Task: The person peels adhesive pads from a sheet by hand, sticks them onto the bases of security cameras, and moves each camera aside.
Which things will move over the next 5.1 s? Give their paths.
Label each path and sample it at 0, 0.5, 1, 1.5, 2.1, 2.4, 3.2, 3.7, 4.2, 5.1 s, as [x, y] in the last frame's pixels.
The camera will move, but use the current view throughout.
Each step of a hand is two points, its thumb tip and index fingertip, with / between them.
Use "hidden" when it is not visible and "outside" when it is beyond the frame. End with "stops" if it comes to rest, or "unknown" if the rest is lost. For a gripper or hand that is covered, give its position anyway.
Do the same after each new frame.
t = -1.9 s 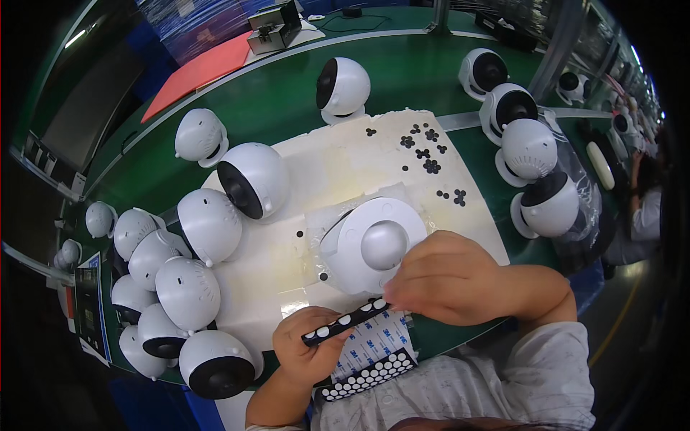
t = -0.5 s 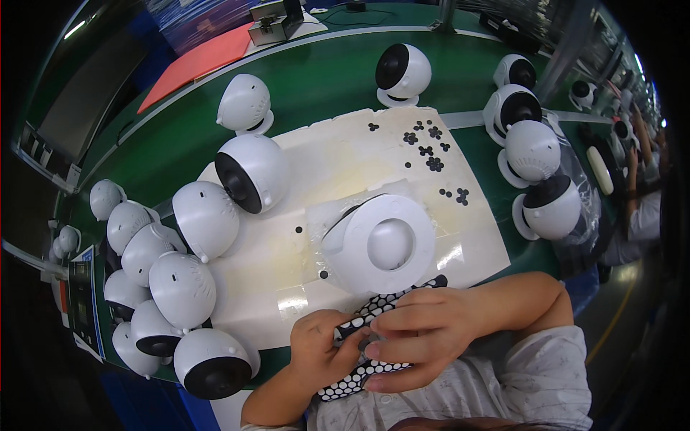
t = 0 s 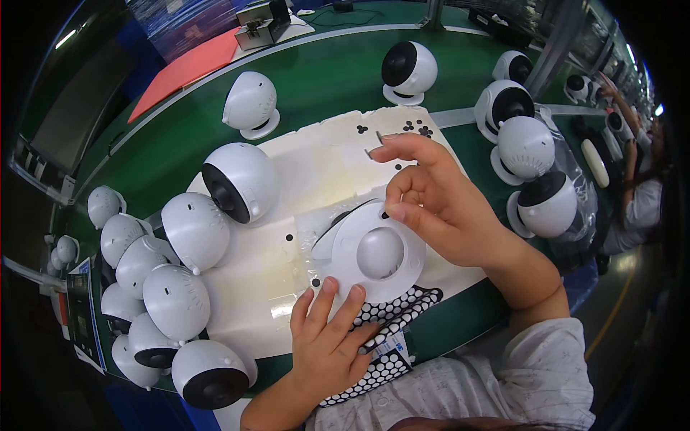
black adhesive pad sheet with white dots: [397, 312] [399, 316] [395, 319] [390, 324] [388, 324] [385, 321] [396, 312] [383, 316] [382, 317] [376, 315]
white dome security camera: [370, 250] [369, 251] [366, 254] [360, 260] [360, 260] [361, 254] [366, 252] stops
small round black pad: [369, 154] [366, 169] [363, 247] [355, 259] [350, 258] [349, 245] stops
small round black pad: [379, 137] [376, 155] [362, 198] [345, 205] [346, 215] [366, 242] [341, 195] [388, 292] [385, 293] hidden
left hand: [363, 342]/[370, 323] [360, 348]/[365, 331] [361, 346]/[367, 331] [362, 346]/[370, 331] [361, 347]/[371, 330] [359, 343]/[366, 328] [366, 338]/[366, 325] [371, 334]/[361, 322] stops
right hand: [404, 209]/[383, 147] [405, 223]/[373, 163] [384, 246]/[370, 202] [370, 251]/[345, 214] [368, 252]/[344, 227] [390, 274]/[372, 260] [373, 250]/[350, 209] [393, 291]/[395, 288] [393, 292]/[396, 288] [382, 337]/[381, 328]

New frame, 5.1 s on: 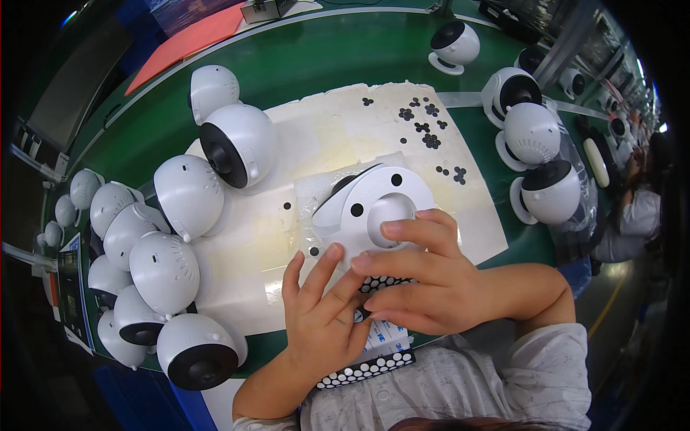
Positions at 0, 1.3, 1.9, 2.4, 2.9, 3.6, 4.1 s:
black adhesive pad sheet with white dots: [379, 289] [397, 286] [397, 286] [396, 284] [394, 295] [396, 292] [398, 299]
white dome security camera: [373, 218] [370, 221] [381, 217] [413, 149] [443, 26] [535, 52] [535, 52]
white dome security camera: [213, 93] [213, 93] [213, 93] [213, 93] [213, 93] [381, 31] [373, 82]
left hand: [366, 306]/[356, 296] [369, 307]/[354, 300] [367, 307]/[354, 298] [358, 317]/[363, 292] [358, 334]/[372, 303] [366, 328]/[374, 306] [353, 334]/[375, 318]
right hand: [386, 311]/[386, 301] [430, 237]/[437, 231] [420, 233]/[415, 154] [409, 145]/[399, 116] [411, 89]/[412, 82] [345, 85]/[354, 77] [381, 84]/[376, 70]

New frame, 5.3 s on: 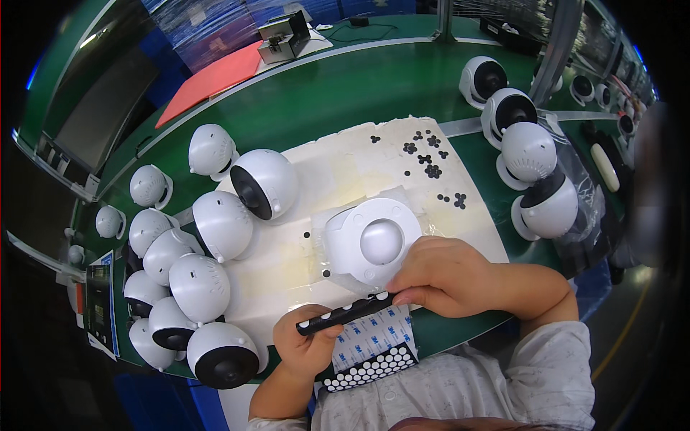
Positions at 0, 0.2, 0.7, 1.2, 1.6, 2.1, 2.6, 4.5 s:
black adhesive pad sheet with white dots: [347, 312] [347, 304] [349, 301] [355, 294] [350, 315] [390, 303] stops
small round black pad: hidden hidden hidden hidden hidden [399, 191] [397, 192] [366, 225]
small round black pad: hidden hidden hidden hidden hidden hidden [404, 153] [374, 222]
left hand: [340, 320]/[326, 317] [340, 317]/[323, 314] [338, 317]/[324, 310] [328, 313]/[316, 307] [353, 320]/[342, 319] [361, 322]/[346, 314] [371, 328]/[352, 323] [367, 328]/[360, 319]
right hand: [402, 304]/[389, 289] [406, 294]/[396, 288] [406, 290]/[397, 281] [417, 276]/[403, 269] [395, 303]/[366, 289] [411, 226]/[412, 162] [412, 220]/[401, 162] [394, 250]/[379, 222]

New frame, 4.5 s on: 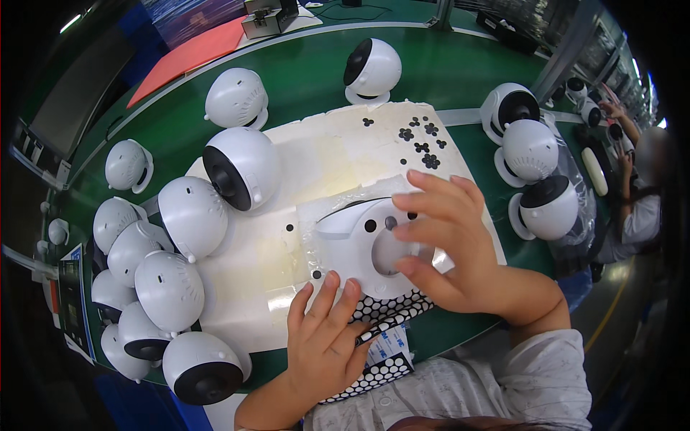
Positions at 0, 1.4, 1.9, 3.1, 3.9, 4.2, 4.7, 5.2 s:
black adhesive pad sheet with white dots: [392, 311] [376, 316] [383, 313] [390, 312] [405, 316] [403, 314] [409, 311] [401, 312]
white dome security camera: [372, 244] [373, 245] [384, 243] [379, 244] [330, 66] [344, 63] [375, 46] [375, 46]
white dome security camera: [372, 71] [372, 71] [372, 71] [372, 71] [372, 71] [372, 71] [429, 81] [366, 254]
small round black pad: [390, 223] [383, 289] [382, 286] [382, 286] hidden hidden hidden hidden
left hand: [366, 336]/[358, 327] [373, 333]/[361, 323] [374, 329]/[357, 325] [367, 327]/[349, 323] [370, 353]/[377, 335] [368, 352]/[381, 337] [373, 352]/[383, 335] [372, 344]/[370, 329]
right hand: [408, 255]/[396, 223] [403, 302]/[406, 288] [401, 323]/[403, 312] [427, 304]/[421, 272] [338, 105]/[340, 98] [353, 109]/[358, 102] [426, 76]/[432, 71] [385, 188]/[385, 181]

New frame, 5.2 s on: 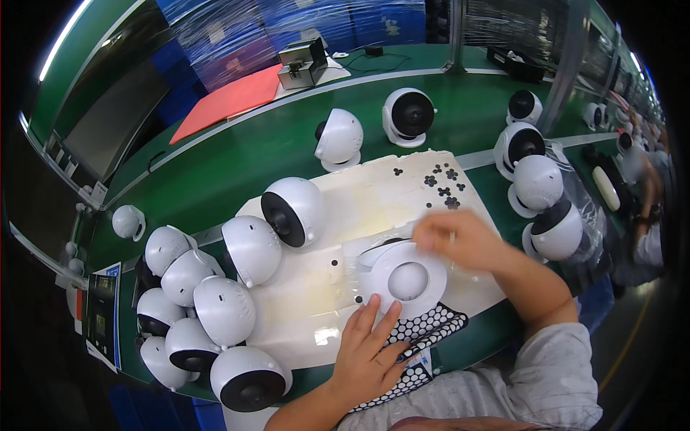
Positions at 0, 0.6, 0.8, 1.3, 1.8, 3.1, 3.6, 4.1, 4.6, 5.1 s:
black adhesive pad sheet with white dots: [429, 329] [431, 333] [430, 331] [403, 333] [389, 342] [403, 337] [427, 332] stops
white dome security camera: [401, 277] [402, 276] [405, 274] [405, 274] [405, 274] [405, 274] [407, 275] [414, 270] [415, 269] [411, 272]
white dome security camera: [339, 138] [347, 132] [360, 185] stops
small round black pad: hidden hidden hidden hidden hidden hidden [427, 276] [435, 256] [436, 252] [440, 244]
small round black pad: hidden hidden hidden hidden hidden hidden [422, 239] [430, 225] [439, 235] [408, 266]
small round black pad: hidden hidden hidden hidden hidden hidden [436, 218] [444, 192] [445, 214] [399, 218]
left hand: [404, 357]/[403, 343] [409, 362]/[406, 349] [405, 361]/[405, 345] [395, 348]/[394, 336] [395, 347]/[381, 347] [397, 345]/[390, 335] [406, 342]/[392, 338] [406, 347]/[388, 341] [410, 348]/[392, 341] [410, 351]/[402, 337]
right hand: [414, 227]/[415, 221] [348, 153]/[374, 108] [369, 205]/[376, 155] [416, 345]/[411, 335] [419, 346]/[402, 338] [419, 361]/[388, 336] [441, 275]/[435, 219] [447, 255]/[448, 190] [450, 251]/[451, 212] [424, 263]/[413, 215]

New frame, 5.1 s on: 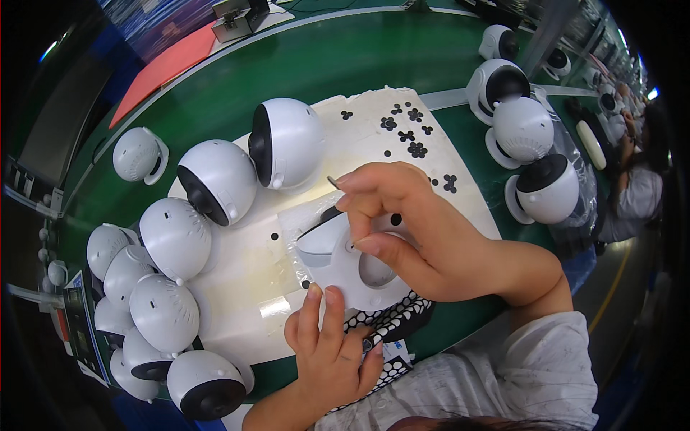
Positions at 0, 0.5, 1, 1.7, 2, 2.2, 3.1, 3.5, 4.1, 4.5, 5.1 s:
black adhesive pad sheet with white dots: [392, 318] [391, 320] [390, 319] [385, 321] [389, 322] [393, 319] [377, 328] [395, 319] stops
white dome security camera: [356, 256] [350, 257] [353, 253] [354, 253] [359, 253] [361, 252] [363, 258] [363, 257] [363, 256] [360, 256] [378, 222]
small round black pad: [353, 246] [356, 251] [337, 242] [337, 242] [337, 242] [337, 242] [337, 242] [337, 242] [337, 242] [337, 242] hidden
small round black pad: [333, 182] [330, 190] [368, 236] [375, 298] [374, 295] [358, 300] [358, 300] [358, 300] [358, 300] [358, 300] hidden
left hand: [372, 342]/[360, 328] [374, 343]/[361, 328] [371, 339]/[355, 325] [369, 334]/[349, 333] [369, 333]/[347, 334] [369, 333]/[346, 335] [368, 338]/[338, 335] [365, 335]/[335, 334] [367, 332]/[339, 329] [366, 330]/[340, 325] [372, 342]/[361, 325]
right hand: [374, 243]/[346, 180] [371, 250]/[334, 198] [397, 266]/[370, 243] [384, 299]/[388, 293] [400, 310]/[399, 290] [404, 335]/[397, 289] [399, 334]/[392, 316] [415, 299]/[417, 294] [413, 284]/[413, 278] [423, 298]/[410, 278] [416, 202]/[405, 167]

